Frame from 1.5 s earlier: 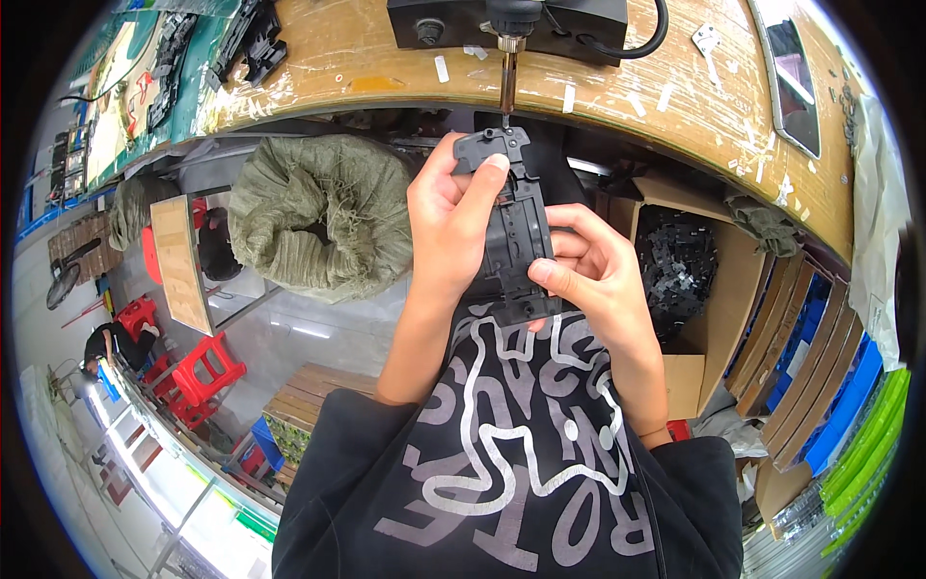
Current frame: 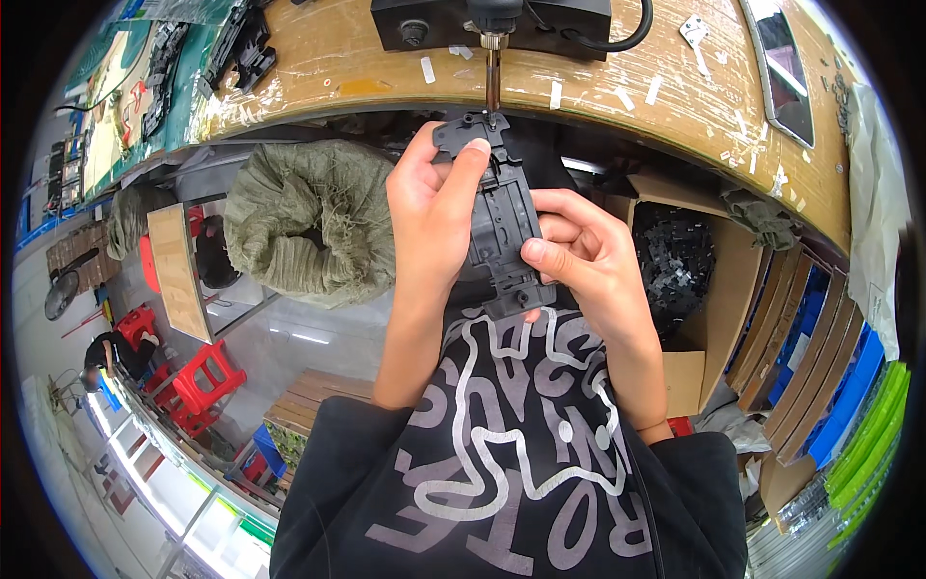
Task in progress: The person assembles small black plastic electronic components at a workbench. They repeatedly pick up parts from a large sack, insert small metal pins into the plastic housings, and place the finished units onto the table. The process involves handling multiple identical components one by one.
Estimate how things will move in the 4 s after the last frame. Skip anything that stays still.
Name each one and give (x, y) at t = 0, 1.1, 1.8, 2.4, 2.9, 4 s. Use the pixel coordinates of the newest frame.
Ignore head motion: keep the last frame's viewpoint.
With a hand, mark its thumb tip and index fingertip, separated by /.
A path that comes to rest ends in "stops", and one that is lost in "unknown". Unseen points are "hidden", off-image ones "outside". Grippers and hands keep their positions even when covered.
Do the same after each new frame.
black plastic housing: (496, 217) (496, 222) (618, 219) hidden hidden hidden
black plastic housing: (253, 55) (253, 55) (253, 55) (253, 55) (256, 53) (291, 88)
left hand: (482, 142)/(480, 137) (480, 150)/(478, 147) (387, 178)/(395, 174) (179, 172)/(161, 168) (279, 64)/(254, 53) (330, 119)/(304, 93)
right hand: (530, 247)/(514, 206) (522, 254)/(513, 217) (627, 238)/(631, 228) (764, 269)/(771, 272) (825, 90)/(826, 75) (830, 118)/(829, 97)

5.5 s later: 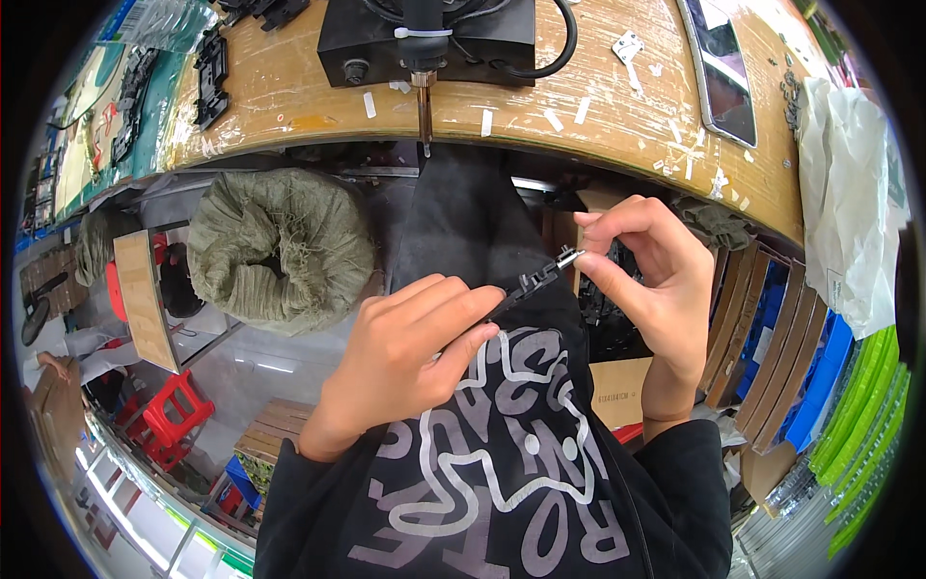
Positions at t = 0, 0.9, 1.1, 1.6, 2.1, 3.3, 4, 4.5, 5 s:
black plastic housing: (514, 297) (438, 327) (452, 282) (438, 246) (436, 245) (435, 238) (438, 239) (442, 237) (444, 244)
small metal pin: (570, 259) (481, 241) (463, 200) hidden hidden hidden hidden hidden hidden
left hand: (487, 330)/(493, 299) (458, 278)/(487, 273) (448, 232)/(455, 213) (427, 186)/(428, 175) (427, 185)/(428, 170) (423, 175)/(425, 162) (425, 179)/(426, 162) (427, 175)/(429, 161) (430, 189)/(429, 175)
right hand: (585, 259)/(592, 235) (504, 256)/(494, 240) (500, 241)/(500, 207) (468, 289)/(466, 257) (469, 286)/(466, 256) (469, 272)/(464, 243) (474, 272)/(469, 243) (475, 268)/(467, 241) (478, 279)/(473, 250)

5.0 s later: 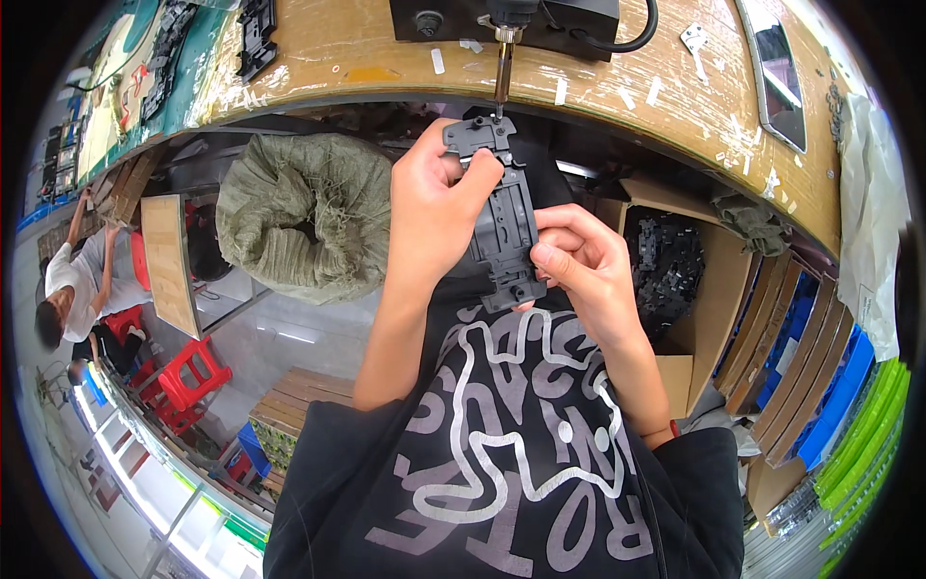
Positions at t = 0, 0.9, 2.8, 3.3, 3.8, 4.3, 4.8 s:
black plastic housing: (501, 214) (660, 269) hidden hidden hidden hidden hidden
black plastic housing: (256, 35) (256, 35) (245, 37) (554, 266) (569, 288) (567, 281) (521, 304)
small metal pin: hidden hidden (806, 147) (648, 264) (635, 265) (620, 259) hidden
right hand: (536, 252)/(530, 223) (660, 279)/(658, 281) (811, 148)/(819, 142) (647, 274)/(667, 255) (644, 270)/(657, 254) (629, 257)/(628, 246) (590, 256)/(581, 247)

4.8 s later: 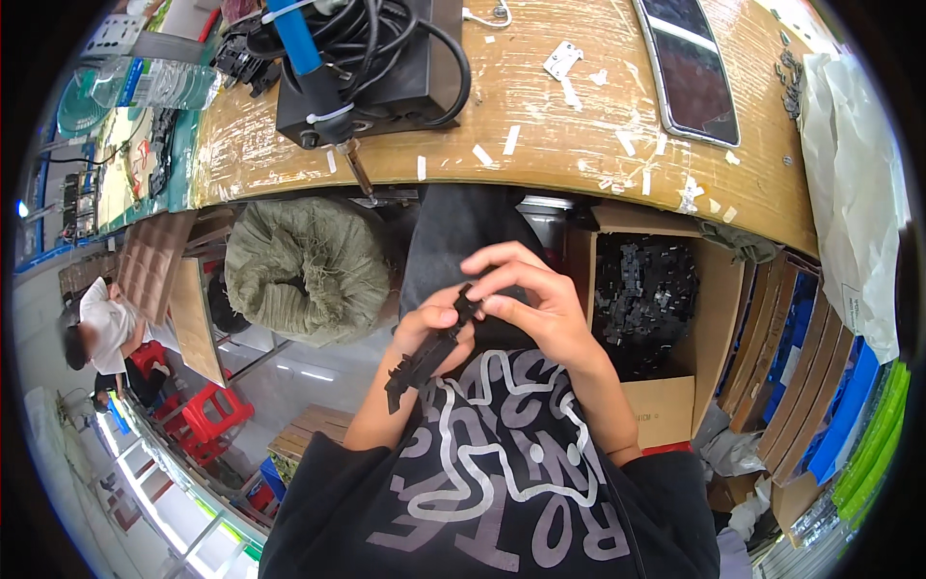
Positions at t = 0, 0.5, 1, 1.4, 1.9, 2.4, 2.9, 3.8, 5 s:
black plastic housing: (434, 349) (411, 288) (400, 276) (414, 274) (424, 267) stops
left hand: (438, 311)/(474, 312) (396, 240)/(391, 229) (392, 228)/(389, 217) (400, 224)/(396, 215) (418, 240)/(401, 207) (416, 233)/(399, 203) (413, 234)/(400, 204) (413, 228)/(399, 199) (415, 233)/(402, 207)
right hand: (489, 304)/(480, 297) (440, 313)/(433, 283) (433, 306)/(427, 272) (435, 305)/(431, 269) (436, 299)/(433, 269) (436, 294)/(433, 259) stops

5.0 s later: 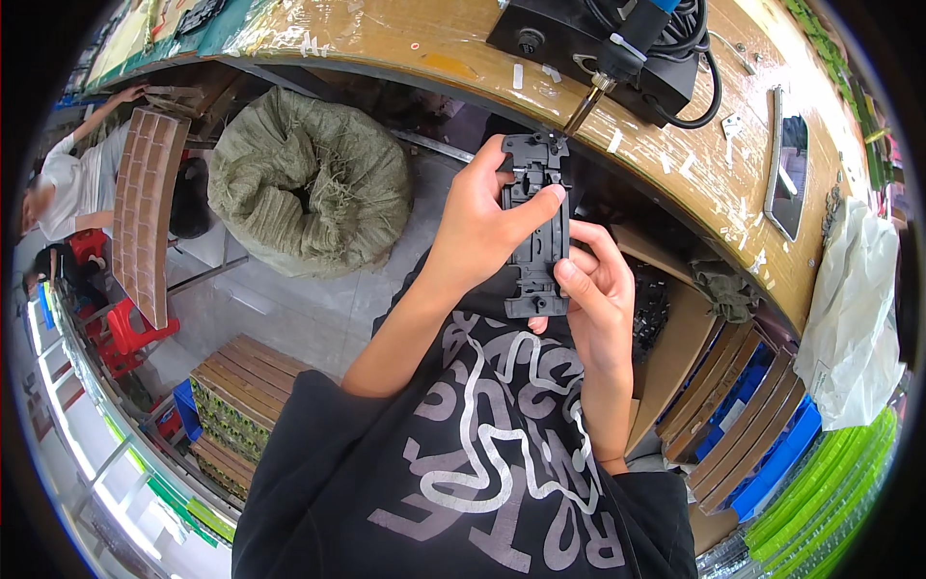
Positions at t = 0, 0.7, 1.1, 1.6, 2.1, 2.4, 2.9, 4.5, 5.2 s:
black plastic housing: (538, 226) (540, 231) (538, 229) (637, 301) hidden hidden hidden hidden hidden
black plastic housing: hidden hidden hidden hidden outside outside outside (558, 333) (570, 349)
small metal pin: hidden hidden hidden hidden hidden hidden hidden (699, 237) (636, 305)
left hand: (559, 194)/(546, 161) (559, 201)/(549, 164) (556, 199)/(543, 164) (380, 19)/(369, 10) outside outside outside (564, 339)/(593, 256) (592, 313)/(614, 321)
right hand: (561, 261)/(552, 227) (563, 272)/(555, 234) (561, 263)/(553, 233) (641, 308)/(636, 306) (732, 336)/(740, 338) (826, 267)/(837, 256) (820, 172)/(813, 165) (709, 239)/(719, 218) (634, 311)/(653, 294)

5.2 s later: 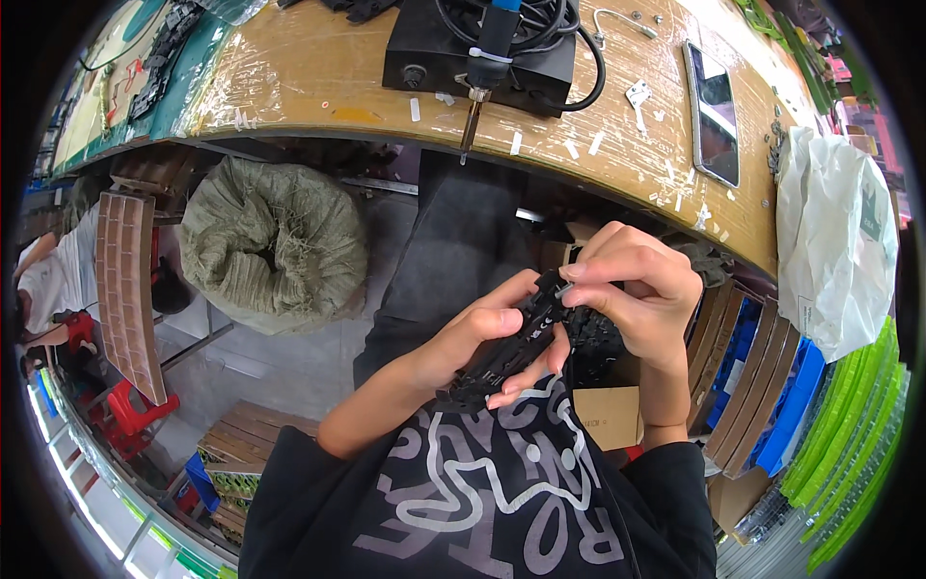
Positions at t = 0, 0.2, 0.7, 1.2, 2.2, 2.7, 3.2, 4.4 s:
black plastic housing: (506, 345) (508, 345) (515, 341) (512, 344) (467, 278) (460, 248) stops
small metal pin: (564, 289) (564, 289) (564, 290) (559, 287) (477, 201) hidden hidden hidden
left hand: (521, 307)/(555, 311) (524, 308)/(554, 311) (535, 314)/(562, 303) (539, 321)/(565, 291) (466, 225)/(472, 217) (460, 187)/(458, 180) (461, 188)/(458, 182) (460, 185)/(451, 185)
right hand: (565, 296)/(577, 275) (566, 295)/(578, 272) (564, 291)/(586, 270) (557, 288)/(579, 275) (507, 246)/(501, 217) (490, 270)/(484, 250) (494, 270)/(485, 249) (483, 266)/(475, 246)

